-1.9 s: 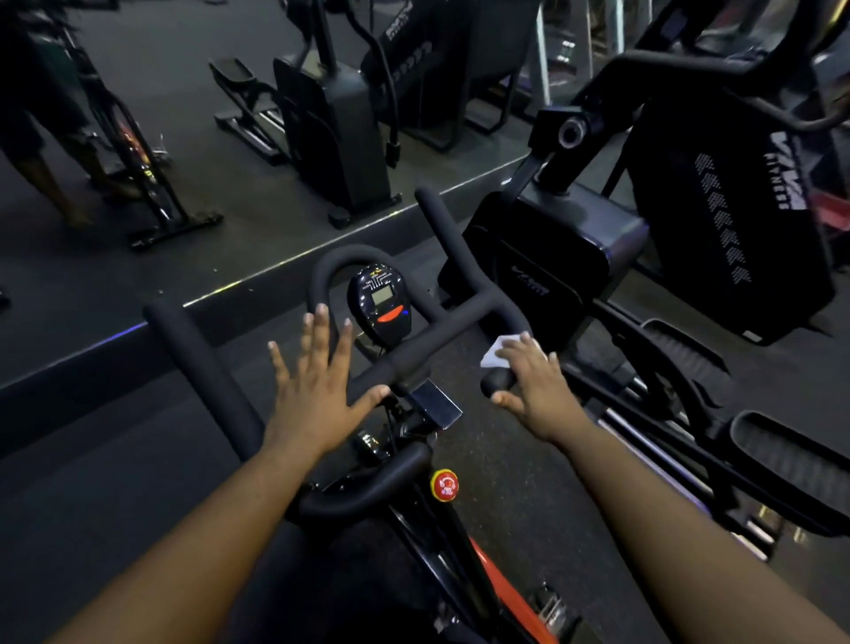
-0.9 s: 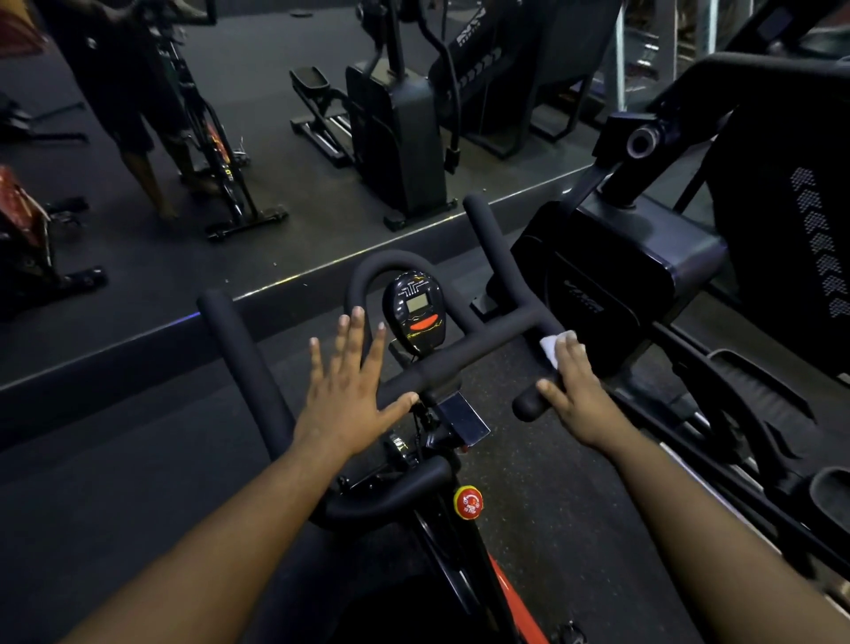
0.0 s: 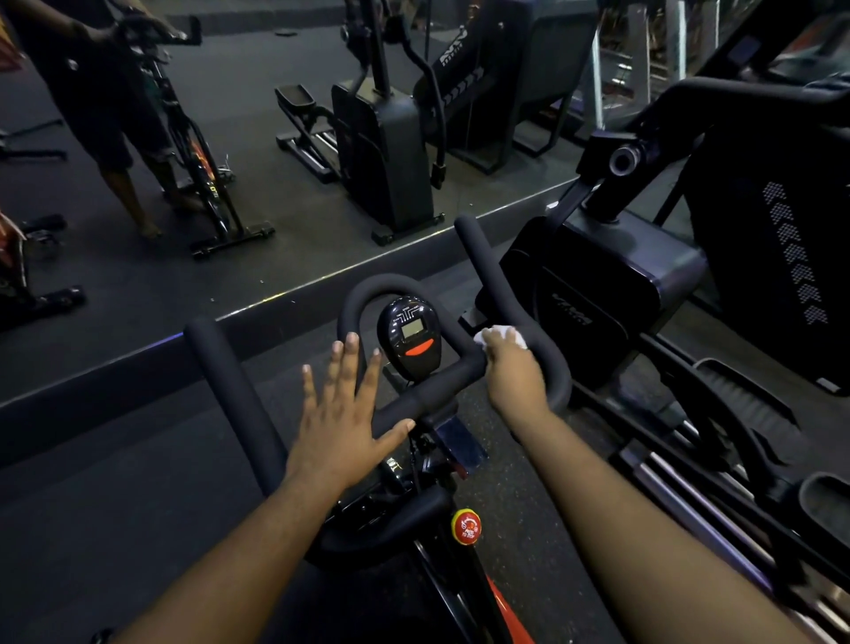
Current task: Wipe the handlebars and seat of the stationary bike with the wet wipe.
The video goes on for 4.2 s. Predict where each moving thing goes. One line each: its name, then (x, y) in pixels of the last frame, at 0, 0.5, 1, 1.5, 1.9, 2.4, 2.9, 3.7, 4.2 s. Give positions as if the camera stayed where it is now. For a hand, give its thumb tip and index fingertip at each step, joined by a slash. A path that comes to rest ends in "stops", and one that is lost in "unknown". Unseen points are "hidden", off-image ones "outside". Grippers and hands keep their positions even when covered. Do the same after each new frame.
white wet wipe: (501, 337) (504, 338) (398, 416) (398, 413) (406, 328) (416, 336) (419, 322) (396, 302) (417, 298)
left hand: (409, 419)/(370, 348) (412, 423)/(370, 349) (407, 429)/(357, 346) (378, 456)/(331, 369) (386, 448)/(332, 368) stops
right hand: (495, 353)/(482, 347) (500, 352)/(492, 332) (416, 437)/(390, 412) (384, 455)/(366, 411) (389, 389)/(390, 337) (368, 394)/(407, 331) (383, 385)/(412, 319) (365, 348)/(379, 297) (389, 357)/(410, 299)

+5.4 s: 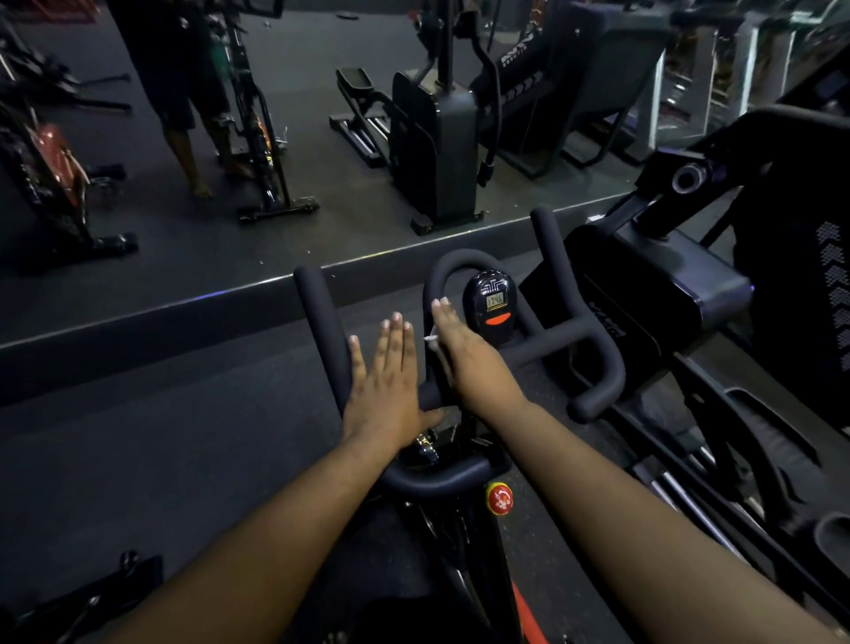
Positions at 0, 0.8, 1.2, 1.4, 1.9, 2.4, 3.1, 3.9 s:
white wet wipe: (432, 340) (478, 219) (446, 270) (451, 259) (533, 318) (529, 346) (558, 299) (581, 302)
left hand: (448, 410)/(400, 322) (478, 388)/(431, 303) (478, 388)/(433, 303) (478, 388)/(433, 302) (480, 386)/(433, 300) (480, 385)/(432, 305) stops
right hand: (439, 351)/(435, 307) (482, 248)/(468, 226) (455, 269)/(430, 258) (468, 266)/(445, 250) (546, 345)/(516, 323) (549, 366)/(525, 343) (572, 317)/(560, 287) (592, 317)/(572, 297)

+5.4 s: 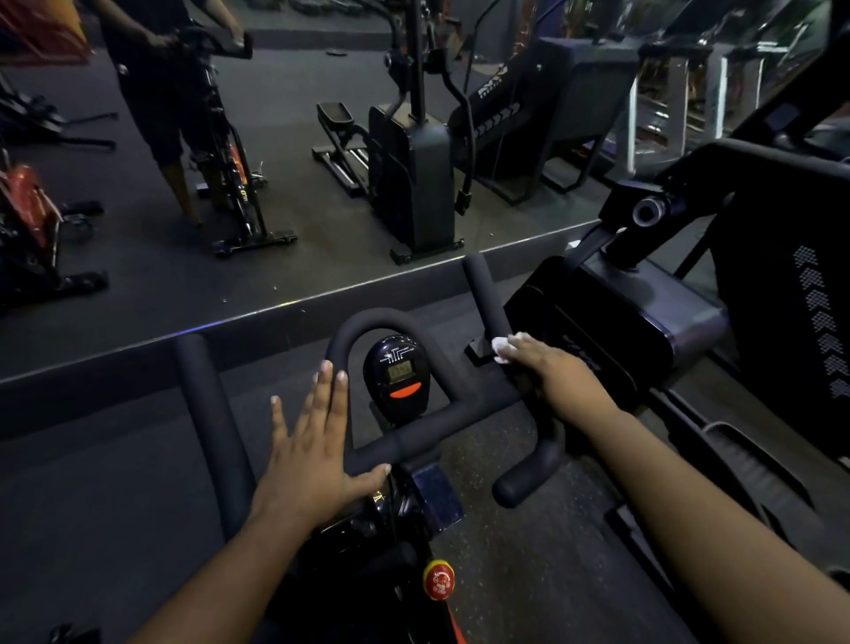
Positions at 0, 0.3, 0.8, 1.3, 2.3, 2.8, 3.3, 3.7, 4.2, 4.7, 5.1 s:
white wet wipe: (502, 349) (509, 366) (537, 371) (486, 378) (441, 469) (442, 500) (533, 454) (534, 455) (535, 462) (532, 395) (533, 387)
right hand: (522, 368)/(497, 350) (525, 394)/(496, 374) (527, 398)/(514, 381) (496, 412)/(489, 380) (417, 544)/(430, 470) (457, 545)/(420, 501) (504, 504)/(525, 444) (519, 520)/(527, 438) (543, 482)/(526, 440) (543, 423)/(522, 385) (565, 398)/(553, 365)

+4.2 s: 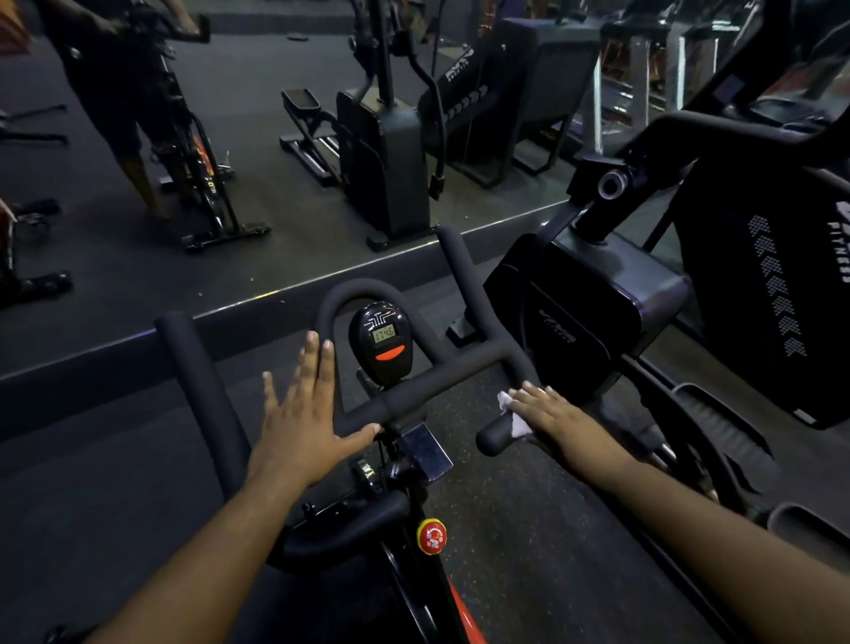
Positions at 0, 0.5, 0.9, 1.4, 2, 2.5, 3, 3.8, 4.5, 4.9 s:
white wet wipe: (514, 414) (509, 355) (509, 345) (457, 377) (283, 522) outside outside hidden hidden hidden
left hand: (379, 425)/(317, 343) (378, 425)/(318, 344) (380, 426)/(319, 342) (377, 425)/(319, 345) (289, 566)/(273, 498) outside unknown
right hand: (523, 432)/(505, 396) (521, 381)/(499, 347) (538, 353)/(526, 323) (438, 404)/(428, 375) (290, 502)/(289, 470) outside outside unknown

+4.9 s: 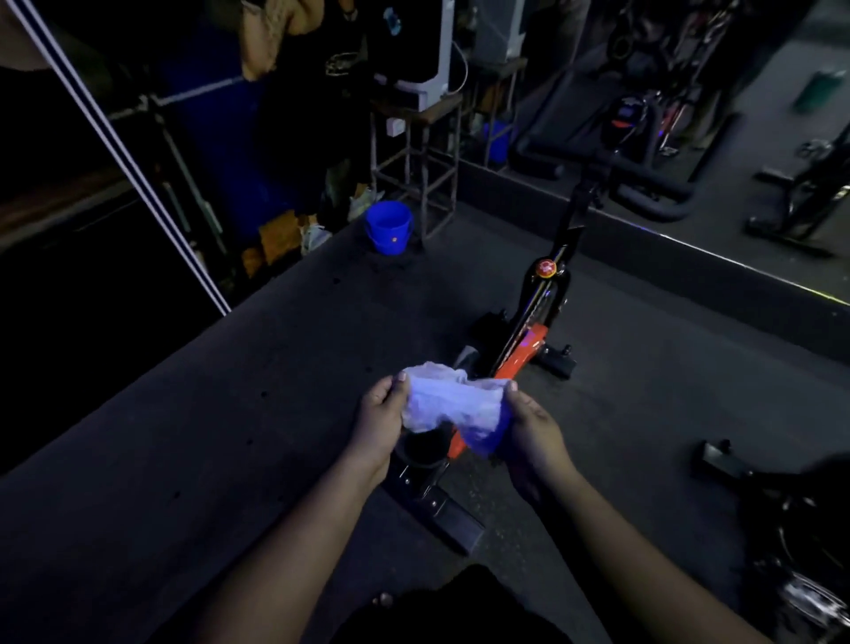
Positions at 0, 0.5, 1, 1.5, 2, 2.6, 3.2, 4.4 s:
white wet wipe: (454, 404) (446, 448) (416, 459) (337, 444) (342, 419) (350, 410) (364, 365) (433, 395)
left hand: (406, 377)/(420, 392) (398, 414)/(407, 423) (374, 427)/(387, 415) (309, 411)/(309, 404) (310, 374)/(309, 382) (367, 391)/(364, 393) (354, 353)/(364, 351) (388, 414)/(412, 376)
right hand: (504, 387)/(475, 393) (497, 426)/(479, 428) (468, 452)/(464, 431) (385, 445)/(388, 456) (399, 416)/(391, 429) (355, 429)/(376, 380) (379, 368)/(380, 364) (425, 419)/(440, 398)

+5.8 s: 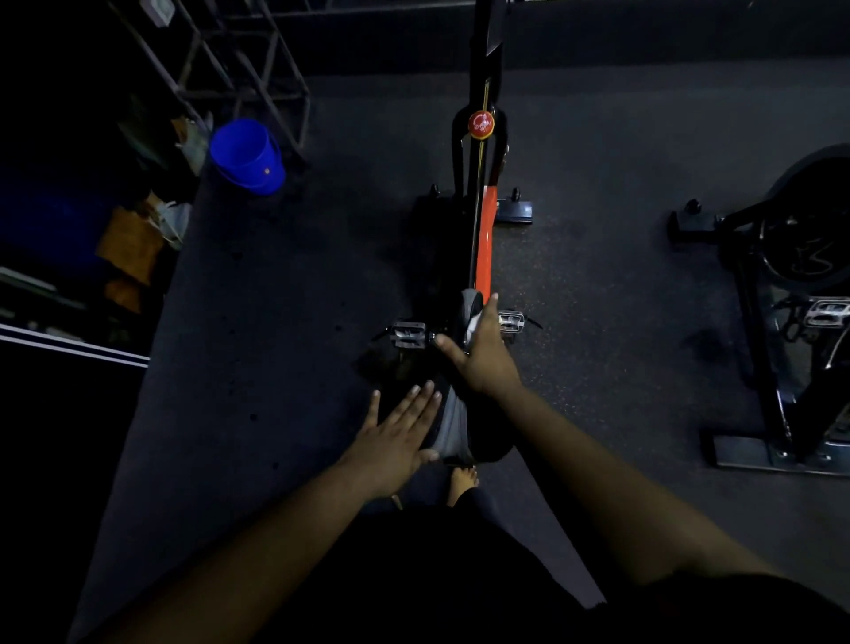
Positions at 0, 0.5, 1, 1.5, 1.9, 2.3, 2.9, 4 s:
white wet wipe: (474, 325) (469, 315) (470, 377) (447, 392) (439, 381) (461, 404) (475, 370) (464, 376)
left hand: (436, 450)/(434, 394) (436, 448)/(433, 391) (433, 452)/(432, 397) (406, 441)/(386, 377) (404, 438)/(379, 366) (428, 448)/(420, 373) (427, 449)/(423, 379) (416, 333)/(464, 286)
right hand: (434, 337)/(494, 298) (429, 331)/(483, 286) (423, 426)/(453, 357) (398, 471)/(419, 400) (388, 446)/(411, 394) (428, 441)/(468, 368) (428, 399)/(490, 343) (387, 365)/(461, 346)

